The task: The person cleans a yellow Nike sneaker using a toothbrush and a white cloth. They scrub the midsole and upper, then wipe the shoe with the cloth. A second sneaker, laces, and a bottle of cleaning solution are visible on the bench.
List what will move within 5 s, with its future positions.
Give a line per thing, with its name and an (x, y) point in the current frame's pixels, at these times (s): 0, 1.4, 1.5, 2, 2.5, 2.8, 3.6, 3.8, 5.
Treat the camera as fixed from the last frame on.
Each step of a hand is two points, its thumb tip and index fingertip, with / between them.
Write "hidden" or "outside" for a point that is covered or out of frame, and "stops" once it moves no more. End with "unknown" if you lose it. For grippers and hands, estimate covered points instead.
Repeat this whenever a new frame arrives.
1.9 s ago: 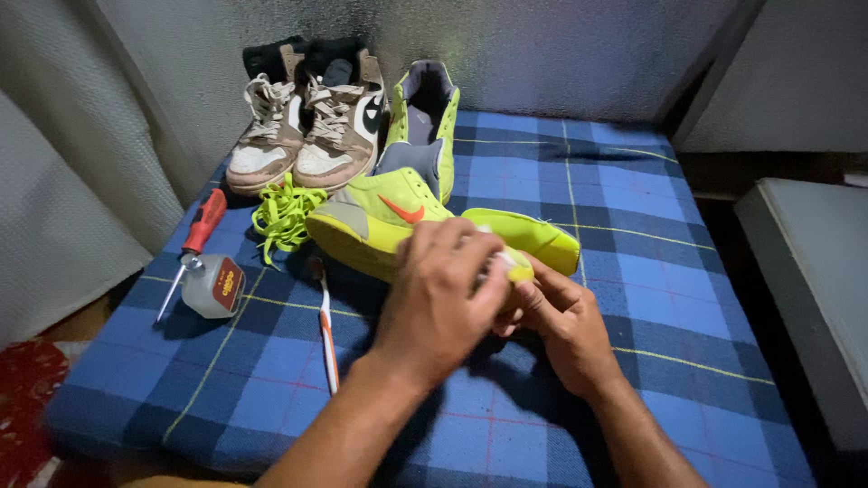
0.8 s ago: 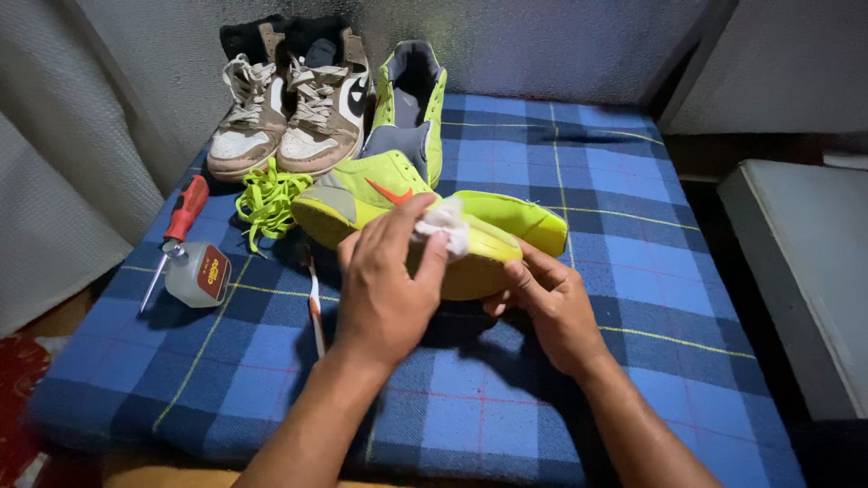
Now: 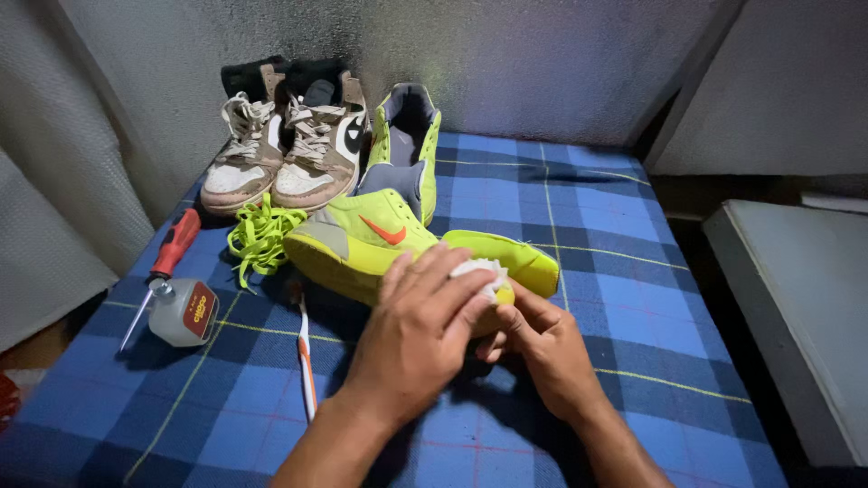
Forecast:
white cloth: (480, 277) (396, 256) (434, 260) (444, 269) (436, 261) (491, 286) (467, 271) (474, 285) (416, 264)
left hand: (478, 304)/(483, 276) (388, 261)/(394, 253) (428, 269)/(432, 259) (421, 274)/(433, 254) (436, 278)/(438, 258) (486, 310)/(493, 283) (462, 300)/(462, 264) (458, 303)/(470, 275) (408, 266)/(415, 253)
right hand: (500, 311)/(487, 283) (497, 306)/(474, 298) (497, 307)/(476, 298) (497, 306)/(475, 299) (496, 306)/(475, 300) (496, 305)/(479, 299) (494, 308)/(475, 304) (493, 311)/(474, 311) (493, 310)/(475, 298)

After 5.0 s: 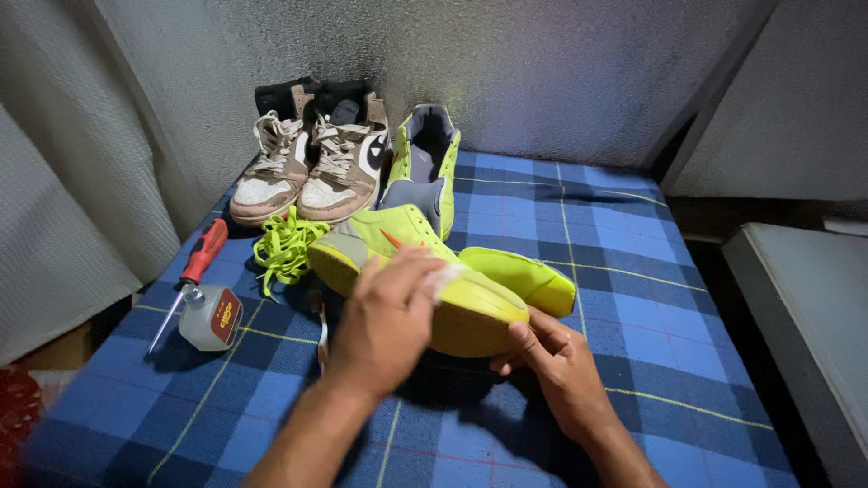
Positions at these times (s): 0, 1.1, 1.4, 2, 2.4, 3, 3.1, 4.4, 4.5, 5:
white cloth: (441, 278) (437, 287) (444, 273) (454, 284) (455, 280) (438, 280) (423, 271) (515, 304) (529, 316) (419, 268)
left hand: (433, 279)/(440, 267) (445, 275)/(442, 259) (446, 274)/(437, 255) (439, 281)/(444, 271) (458, 288)/(454, 264) (444, 277)/(440, 267) (426, 270)/(422, 260) (501, 315)/(508, 301) (521, 330)/(531, 317) (410, 273)/(423, 259)
right hand: (514, 326)/(496, 314) (514, 327)/(494, 318) (510, 327)/(493, 320) (513, 328)/(492, 319) (511, 328)/(493, 323) (512, 330)/(494, 320) (512, 329)/(494, 321) (512, 331)/(495, 326) (514, 332)/(502, 333) (514, 330)/(494, 319)

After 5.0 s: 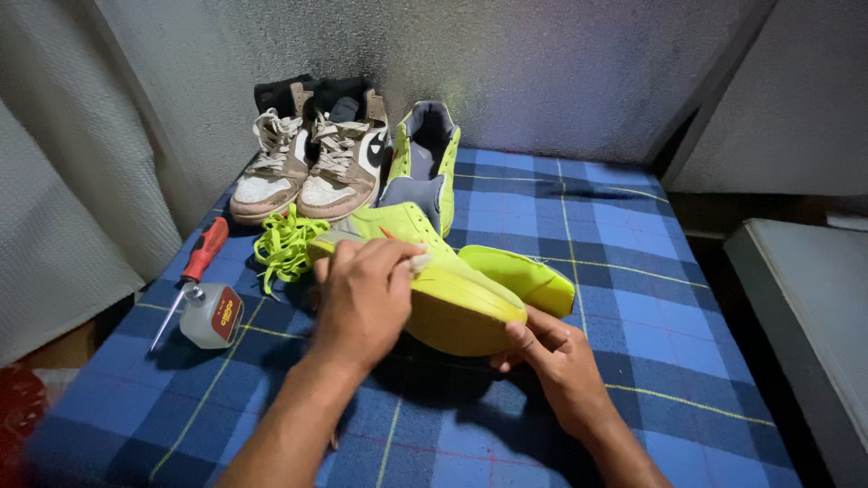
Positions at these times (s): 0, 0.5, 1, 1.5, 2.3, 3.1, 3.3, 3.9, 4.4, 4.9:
white cloth: (415, 263) (508, 301) (394, 259) (480, 287) (408, 262) (394, 258) (440, 272) (508, 297) (462, 270) (481, 291)
left hand: (406, 268)/(419, 254) (499, 318)/(507, 293) (386, 265)/(398, 248) (466, 291)/(474, 275) (397, 263)/(406, 248) (384, 266)/(390, 253) (438, 277)/(442, 264) (502, 318)/(504, 290) (456, 288)/(459, 256) (538, 347)/(553, 309)
right hand: (511, 325)/(491, 314) (511, 326)/(494, 316) (511, 324)/(491, 314) (510, 325)/(488, 314) (510, 323)/(490, 318) (510, 323)/(490, 315) (510, 323)/(490, 316) (512, 329)/(494, 319) (521, 317)/(493, 316) (523, 333)/(507, 325)

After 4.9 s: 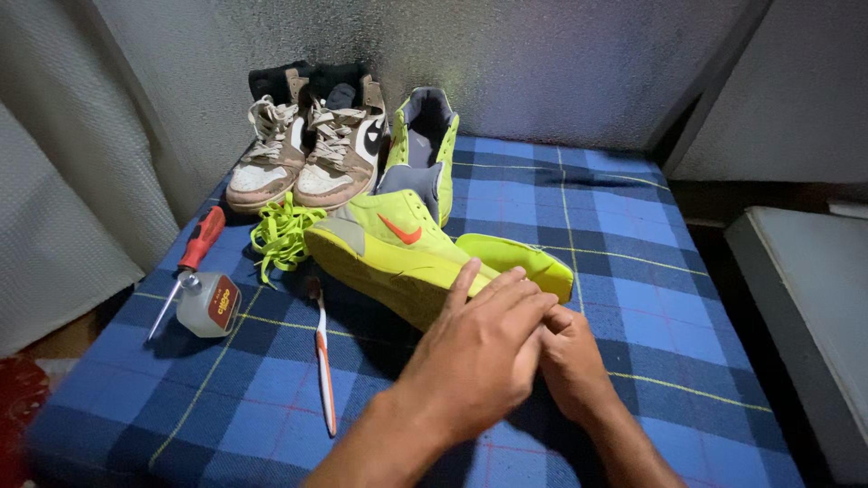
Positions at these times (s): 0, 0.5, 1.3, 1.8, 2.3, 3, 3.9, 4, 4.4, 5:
white cloth: (478, 277) (498, 299) (475, 271) (475, 273) (417, 259) (471, 279) (508, 289) (484, 276) (427, 266) (486, 277)
left hand: (535, 333)/(550, 295) (475, 313)/(507, 274) (460, 292)/(476, 259) (470, 296)/(483, 266) (418, 266)/(427, 241) (458, 276)/(466, 258) (499, 300)/(504, 277) (476, 283)/(482, 265) (427, 259)/(432, 247) (473, 290)/(485, 268)
right hand: (521, 321)/(505, 313) (509, 315)/(490, 304) (501, 316)/(489, 301) (504, 320)/(490, 305) stops

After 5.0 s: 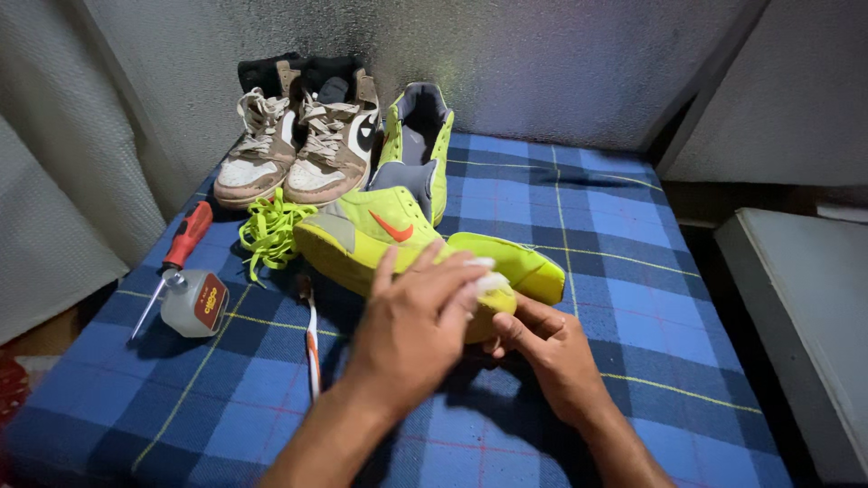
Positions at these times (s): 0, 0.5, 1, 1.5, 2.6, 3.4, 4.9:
white cloth: (484, 278) (438, 257) (461, 276) (419, 262) (513, 289) (417, 264) (466, 273)
left hand: (471, 292)/(484, 268) (436, 273)/(443, 254) (450, 282)/(465, 264) (421, 270)/(429, 251) (503, 316)/(522, 302) (395, 272)/(421, 250) (445, 284)/(463, 268)

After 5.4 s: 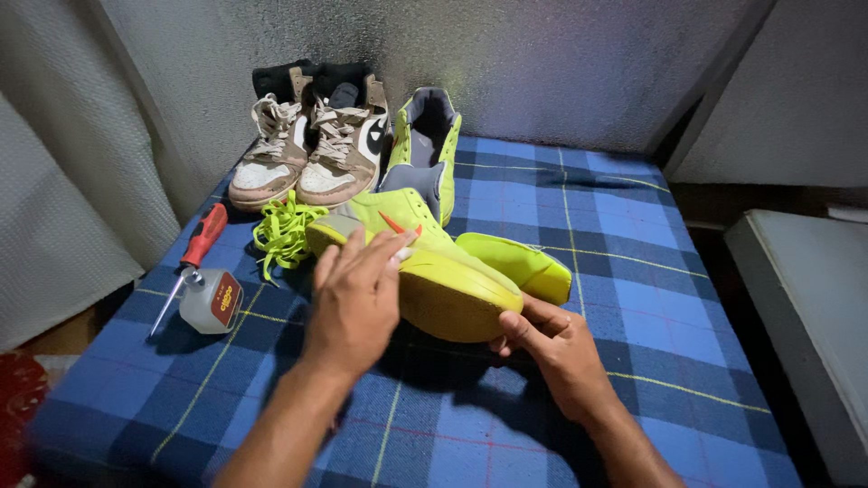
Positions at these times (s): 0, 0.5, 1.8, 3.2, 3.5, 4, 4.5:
white cloth: (401, 251) (481, 272) (469, 274) (458, 265) (407, 259) (527, 302) (429, 263)
left hand: (395, 261)/(409, 233) (449, 300)/(481, 256) (453, 284)/(469, 259) (455, 267)/(456, 257) (411, 251)/(412, 242) (517, 317)/(530, 302) (426, 259)/(430, 248)
right hand: (504, 317)/(490, 322) (506, 316)/(492, 314) (507, 316)/(491, 307) (506, 317)/(490, 316) (508, 316)/(490, 310) (512, 316)/(496, 312) (524, 301)/(493, 316)

